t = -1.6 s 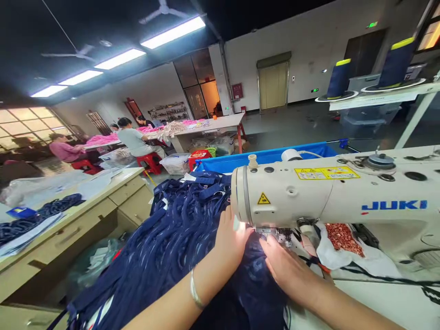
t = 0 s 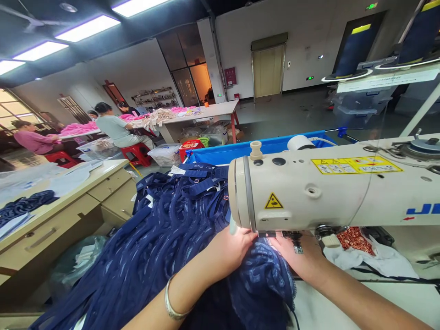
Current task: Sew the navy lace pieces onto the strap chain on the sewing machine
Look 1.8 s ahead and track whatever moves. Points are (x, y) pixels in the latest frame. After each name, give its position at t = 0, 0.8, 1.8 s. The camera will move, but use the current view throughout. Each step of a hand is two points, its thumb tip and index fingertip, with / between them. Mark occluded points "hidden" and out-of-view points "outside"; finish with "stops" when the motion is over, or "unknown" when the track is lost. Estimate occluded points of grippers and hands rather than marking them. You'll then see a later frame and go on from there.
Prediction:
left hand: (251, 241)/(256, 241) (252, 239)/(259, 238) (255, 238)/(269, 231)

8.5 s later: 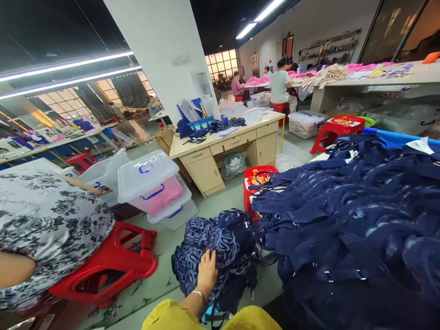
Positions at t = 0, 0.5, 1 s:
navy lace garment piece: (210, 240) (214, 241) (408, 281)
left hand: (213, 272)/(217, 252) (201, 222)/(198, 223) outside/(430, 245)

